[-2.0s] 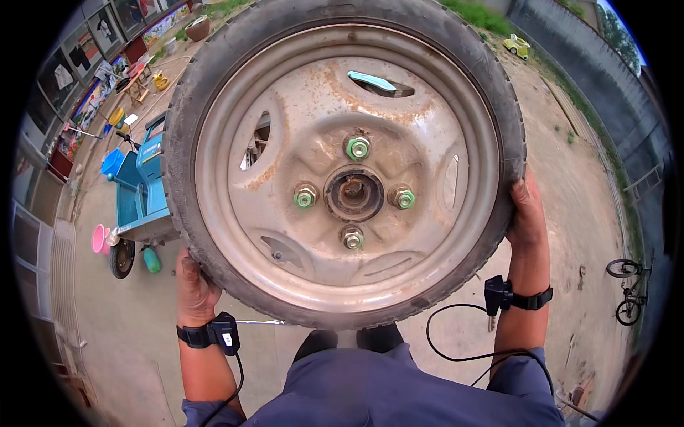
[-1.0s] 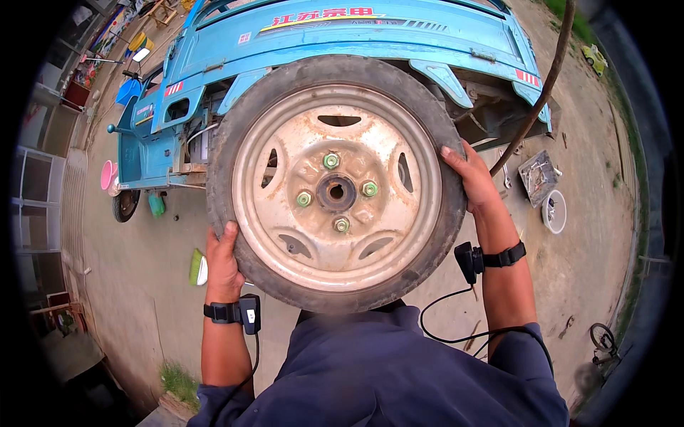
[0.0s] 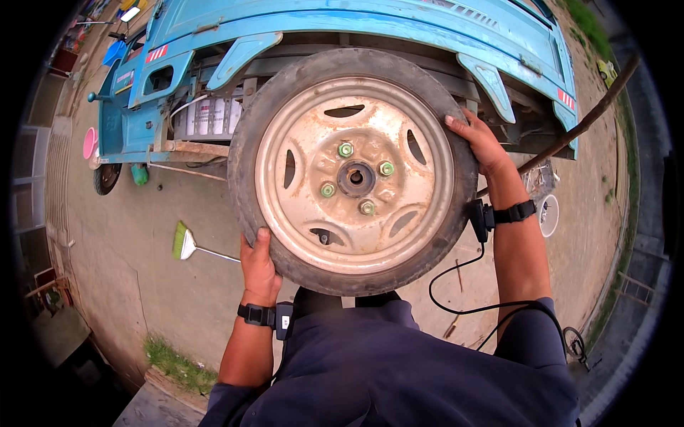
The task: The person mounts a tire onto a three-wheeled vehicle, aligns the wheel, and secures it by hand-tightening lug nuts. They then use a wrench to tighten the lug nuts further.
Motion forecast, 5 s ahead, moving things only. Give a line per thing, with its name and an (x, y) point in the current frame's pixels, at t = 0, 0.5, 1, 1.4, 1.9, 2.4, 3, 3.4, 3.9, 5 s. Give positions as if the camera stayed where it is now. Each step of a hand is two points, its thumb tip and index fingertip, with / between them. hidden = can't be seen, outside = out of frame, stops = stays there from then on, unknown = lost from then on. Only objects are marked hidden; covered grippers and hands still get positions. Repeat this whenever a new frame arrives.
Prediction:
wheel with black tire and rusty silver rim: (354, 174) (346, 172) (343, 169) (347, 167) (374, 167) (406, 169) (414, 167) (411, 164) (405, 161) (380, 173)
left hand: (262, 228)/(258, 212) (256, 223)/(254, 212) (232, 196)/(235, 187) (260, 106)/(255, 108) (271, 147)/(268, 143) (309, 198)/(306, 190) (326, 215)/(322, 203) (326, 217)/(317, 202) (331, 227)/(318, 208) (294, 305)/(282, 299)
right hand: (448, 118)/(452, 112) (436, 111)/(447, 110) (441, 204)/(452, 187) (431, 230)/(432, 216) (479, 199)/(476, 187) (511, 160)/(507, 149) (516, 140)/(512, 129) (514, 150)/(517, 139) (510, 137)/(512, 126) (499, 142)/(499, 130)

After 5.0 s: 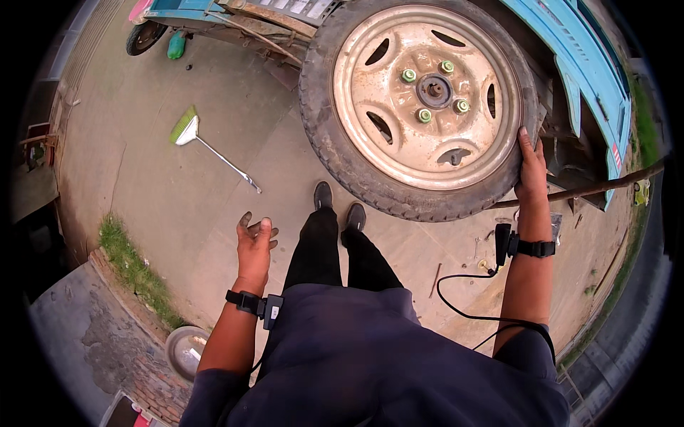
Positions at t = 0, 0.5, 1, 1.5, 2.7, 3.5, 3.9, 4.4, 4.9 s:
wheel with black tire and rusty silver rim: (425, 96) (410, 91) (410, 91) (410, 91) (410, 91) (410, 91) (410, 91) (424, 74) (429, 72)
small metal axle key: hidden hidden (235, 267) (235, 267) (245, 260) hidden hidden (366, 55) (397, 54)
left hand: (266, 220)/(250, 214) (227, 286)/(227, 286) (200, 302)/(202, 301) (225, 284)/(226, 286) (243, 259)/(245, 261) (217, 285)/(216, 280) (209, 198)/(207, 191) (359, 53)/(363, 45) (391, 57)/(392, 48)
right hand: (523, 130)/(522, 125) (438, 207)/(436, 212) (353, 270)/(362, 267) (269, 289)/(274, 282) (266, 271)/(268, 267) (328, 276)/(329, 265) (475, 202)/(495, 195) (481, 155)/(503, 168) (477, 164)/(503, 171)

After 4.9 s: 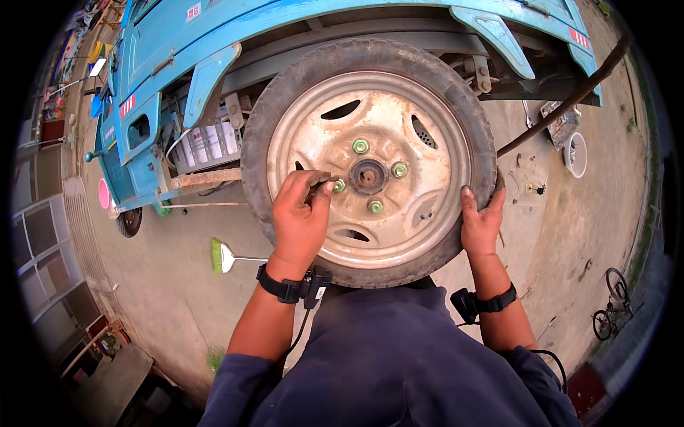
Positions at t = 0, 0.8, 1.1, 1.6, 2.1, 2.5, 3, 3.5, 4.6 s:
small metal axle key: (333, 179) (361, 180) (364, 180) (365, 181) (365, 183) (339, 184) (354, 184) (371, 183) (367, 189)
left hand: (331, 185)/(326, 177) (356, 189)/(356, 181) (360, 190)/(361, 181) (361, 189)/(360, 177) (361, 191)/(361, 181) (340, 187)/(335, 177) (307, 197)/(287, 179) (363, 197)/(370, 182) (359, 198)/(361, 185)
right hand: (462, 190)/(491, 169) (468, 194)/(496, 172) (469, 194)/(497, 171) (469, 195)/(498, 171) (470, 195)/(498, 173) (473, 191)/(499, 166) (481, 180)/(505, 151) stops

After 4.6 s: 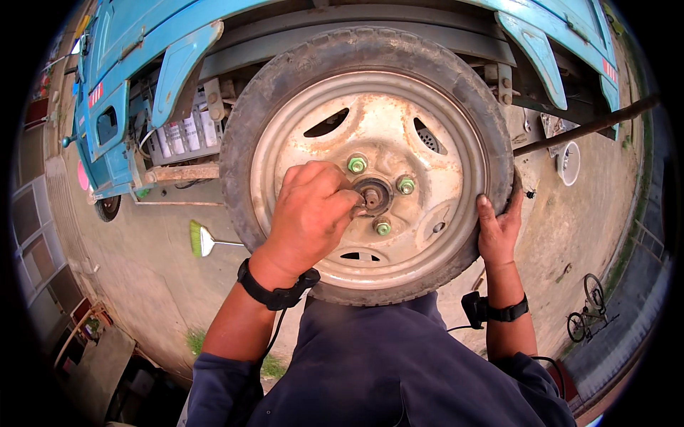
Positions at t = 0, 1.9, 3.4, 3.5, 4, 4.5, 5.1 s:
wheel with black tire and rusty silver rim: (368, 175) (374, 178) (361, 181) (360, 182) (358, 189) (352, 194) (349, 192)
left hand: (349, 212)/(353, 200) (349, 204)/(357, 194) (246, 213)/(246, 202) (249, 213)/(247, 201) (248, 201)/(243, 190) (249, 197)/(243, 186) (251, 205)/(250, 190)
right hand: (479, 199)/(510, 169) (481, 188)/(509, 156) (489, 188)/(499, 167) stops

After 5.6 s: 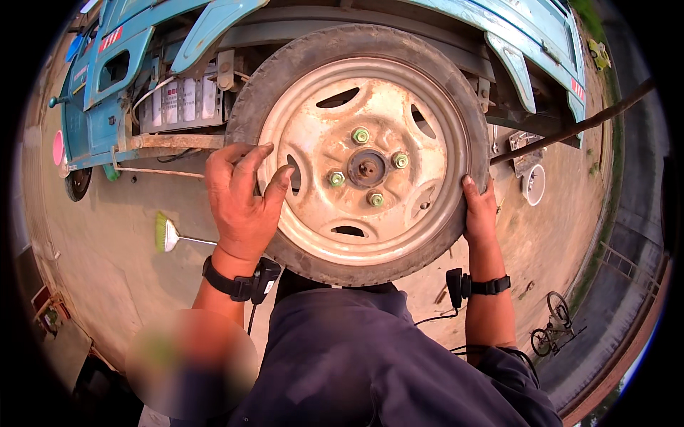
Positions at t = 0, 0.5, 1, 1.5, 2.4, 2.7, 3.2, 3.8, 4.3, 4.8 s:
long red chisel: hidden hidden hidden (450, 241) (450, 241) (450, 241) (450, 241) (450, 241) (442, 237) (464, 261)
left hand: (285, 169)/(263, 147) (344, 177)/(353, 166) (341, 174)/(347, 172) (331, 198)/(332, 189) (459, 305)/(464, 302) (486, 306)/(491, 302) (493, 262)/(493, 255) (454, 233)/(456, 230) (439, 220)/(441, 217) (461, 256)/(459, 252)
right hand: (465, 178)/(471, 163) (460, 175)/(467, 159) (458, 174)/(469, 159) (465, 184)/(459, 179) (437, 302)/(429, 300) (452, 321)/(443, 320) (464, 310)/(455, 308) (456, 288)/(451, 284) (466, 299)/(463, 293) (460, 287)/(456, 284)

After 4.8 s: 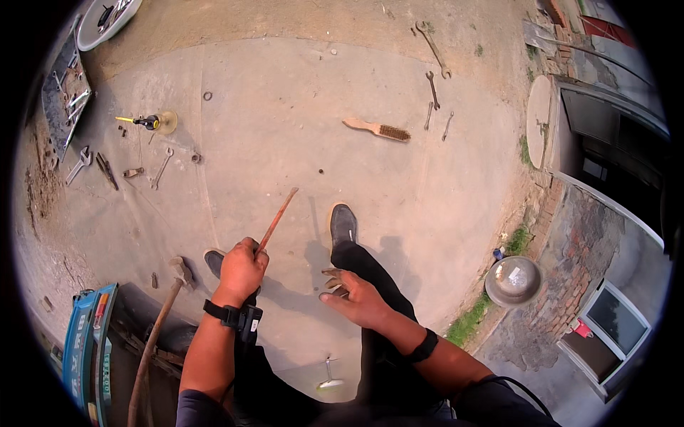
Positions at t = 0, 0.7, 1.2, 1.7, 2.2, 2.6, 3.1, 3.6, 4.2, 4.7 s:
long red chisel: (275, 224) outside outside outside outside outside outside outside outside outside
right hand: (326, 301)/(327, 273) outside outside outside outside outside outside outside outside outside

